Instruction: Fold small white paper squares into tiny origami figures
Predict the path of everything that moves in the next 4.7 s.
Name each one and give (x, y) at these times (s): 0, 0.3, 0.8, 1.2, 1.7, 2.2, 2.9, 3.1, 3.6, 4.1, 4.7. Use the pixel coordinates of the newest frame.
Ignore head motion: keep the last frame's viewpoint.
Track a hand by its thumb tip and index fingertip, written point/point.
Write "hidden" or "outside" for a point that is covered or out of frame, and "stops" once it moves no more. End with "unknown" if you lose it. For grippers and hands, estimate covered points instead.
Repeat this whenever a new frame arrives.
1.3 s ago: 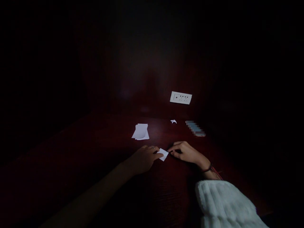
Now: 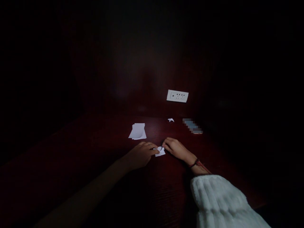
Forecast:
right hand: (164, 145)/(164, 147) (164, 144)/(164, 146) (163, 145)/(165, 146) (163, 145)/(165, 146) (165, 147)/(164, 147) (167, 151)/(160, 152) (167, 152)/(160, 153) (169, 151)/(161, 152) (169, 151)/(161, 153) (164, 148)/(160, 143) (164, 149)/(161, 147)

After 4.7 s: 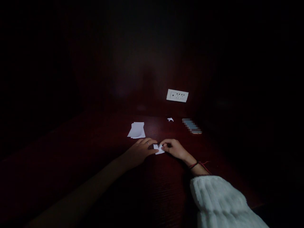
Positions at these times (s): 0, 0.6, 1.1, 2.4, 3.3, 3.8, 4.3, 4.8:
right hand: (164, 149)/(160, 146) (164, 148)/(162, 148) (164, 152)/(162, 155) (164, 152)/(161, 153) (167, 153)/(160, 152) (168, 150)/(162, 151) (166, 152)/(160, 154) (167, 153)/(161, 150)

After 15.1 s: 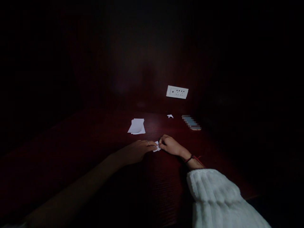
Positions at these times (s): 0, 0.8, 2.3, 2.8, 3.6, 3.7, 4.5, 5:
left hand: (144, 152)/(160, 150) (150, 152)/(159, 149) (146, 151)/(158, 150) (147, 151)/(158, 149) (146, 153)/(158, 149) (145, 151)/(158, 147) (145, 150)/(154, 149) (150, 154)/(156, 153)
right hand: (160, 145)/(160, 147) (161, 145)/(160, 145) (166, 148)/(158, 148) (166, 148)/(157, 148) (165, 148)/(158, 148) (164, 147)/(158, 147) (162, 149)/(159, 149) (164, 145)/(161, 145)

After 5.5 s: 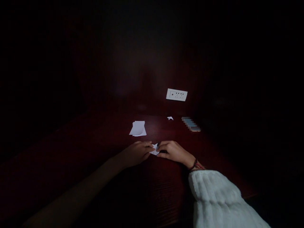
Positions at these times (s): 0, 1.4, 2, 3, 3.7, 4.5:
right hand: (159, 156)/(157, 152) (160, 149)/(159, 151) (162, 148)/(160, 149) (161, 148)/(161, 149) (164, 151)/(157, 151) (165, 151)/(160, 150)

